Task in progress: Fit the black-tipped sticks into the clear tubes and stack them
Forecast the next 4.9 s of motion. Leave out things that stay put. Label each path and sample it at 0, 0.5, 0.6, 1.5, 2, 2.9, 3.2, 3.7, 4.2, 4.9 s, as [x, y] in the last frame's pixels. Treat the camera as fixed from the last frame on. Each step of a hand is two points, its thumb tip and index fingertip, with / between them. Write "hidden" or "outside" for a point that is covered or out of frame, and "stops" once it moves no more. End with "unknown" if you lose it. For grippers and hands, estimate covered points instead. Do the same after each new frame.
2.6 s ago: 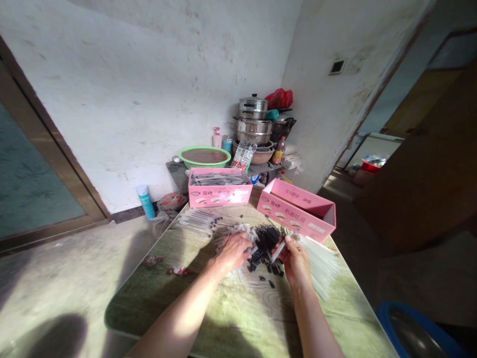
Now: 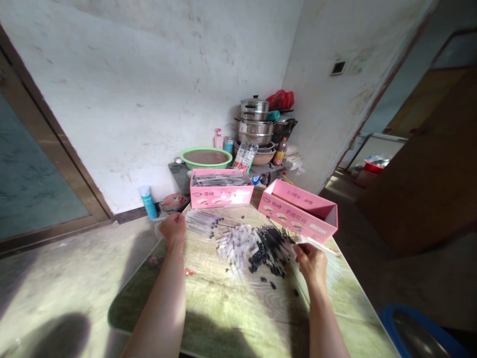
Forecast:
clear plastic tube: hidden hidden hidden [279, 258] [282, 257] [281, 254] [282, 243] [288, 240] [283, 239] [272, 239]
thin black-tipped stick: hidden hidden hidden hidden hidden [269, 246] [251, 230] [260, 233] [262, 235] hidden
right hand: [295, 245]/[295, 253] [296, 268]/[296, 269] [296, 266]/[296, 268] [285, 240]/[286, 246] [289, 239]/[289, 243] [288, 239]/[287, 243] [295, 240]/[297, 242] [301, 242]/[306, 246] [296, 241]/[300, 246] [278, 244]/[281, 250]

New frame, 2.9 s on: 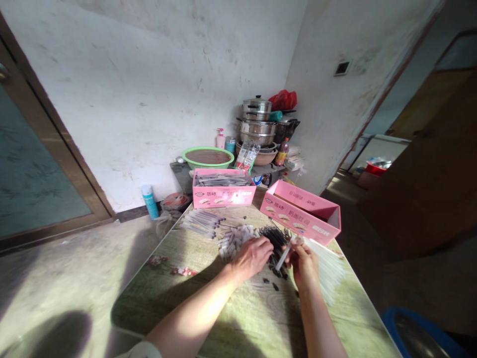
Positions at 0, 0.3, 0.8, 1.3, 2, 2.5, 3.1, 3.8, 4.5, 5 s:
clear plastic tube: [284, 256] [284, 245] [291, 242] [285, 241] [274, 241] [281, 235] [283, 235] [283, 235] [270, 238] [269, 239]
thin black-tipped stick: [271, 248] [253, 231] [262, 234] [265, 236] hidden hidden hidden hidden hidden hidden
left hand: [268, 252]/[273, 254] [251, 230]/[246, 230] [248, 229]/[242, 228] [254, 230]/[250, 230] [252, 239]/[261, 221] [257, 253]/[261, 253] [254, 252]/[260, 253] [252, 261]/[254, 263] [253, 234]/[250, 231] [249, 232]/[246, 229]
right hand: [291, 240]/[290, 245] [298, 241]/[300, 244] [304, 244]/[309, 248] [299, 243]/[303, 247] [281, 245]/[283, 252] [289, 244]/[290, 242] [288, 244]/[289, 241] [289, 243]/[291, 241] [283, 246]/[282, 244] [281, 247]/[281, 245]

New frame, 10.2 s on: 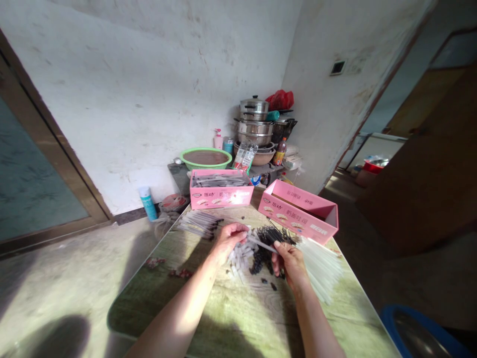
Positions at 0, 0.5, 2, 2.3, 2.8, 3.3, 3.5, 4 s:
clear plastic tube: [263, 245] [263, 242] [273, 237] [272, 237] [280, 235] [281, 237] [281, 240] [279, 246]
left hand: [250, 233]/[247, 230] [248, 232]/[246, 229] [248, 245]/[252, 240] [244, 239]/[250, 236] [248, 250]/[255, 249] [253, 238]/[253, 235] [253, 239]/[253, 235] [257, 244]/[253, 241]
right hand: [276, 241]/[275, 254] [275, 243]/[274, 243] [280, 241]/[280, 249] [279, 241]/[279, 249] [283, 244]/[285, 239] [279, 243]/[274, 243] stops

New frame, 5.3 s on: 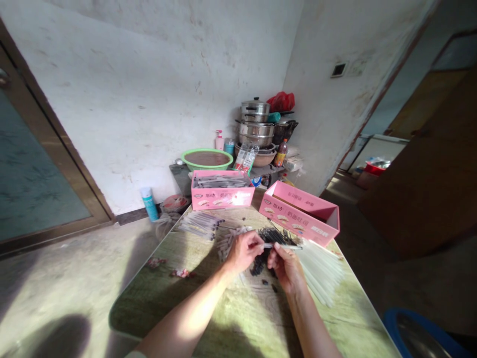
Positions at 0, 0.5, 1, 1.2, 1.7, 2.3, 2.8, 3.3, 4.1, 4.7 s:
clear plastic tube: [277, 246] [192, 214] hidden hidden hidden hidden hidden hidden hidden hidden
clear plastic tube: hidden hidden hidden hidden hidden hidden hidden hidden [298, 257] [286, 246]
left hand: [264, 247]/[263, 247] [186, 212]/[190, 211] unknown
right hand: [274, 243]/[273, 252] [280, 241]/[274, 242] [282, 241]/[275, 241] [287, 240]/[283, 242] [273, 255]/[272, 257] [289, 250]/[288, 249] [298, 262]/[298, 262] [293, 261]/[292, 263] [303, 260]/[303, 261] [300, 243]/[300, 249]

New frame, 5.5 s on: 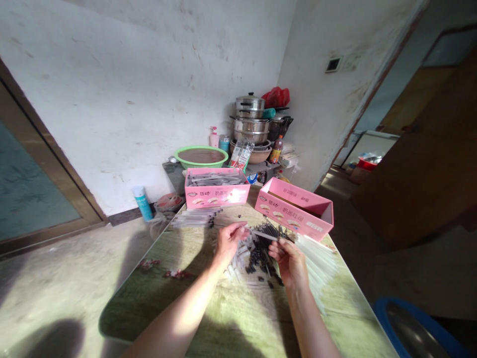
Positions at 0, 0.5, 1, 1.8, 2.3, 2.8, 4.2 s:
clear plastic tube: [269, 237] [285, 238] [281, 236] [260, 236] stops
left hand: [246, 228]/[249, 225] [255, 257]/[260, 258] [260, 264]/[259, 269] [245, 228]/[244, 228] [245, 229]/[246, 229] [247, 229]/[246, 230] [244, 231]/[242, 228]
right hand: [279, 240]/[280, 241] [287, 238]/[292, 239] [284, 239]/[288, 239] [272, 243]/[274, 241] stops

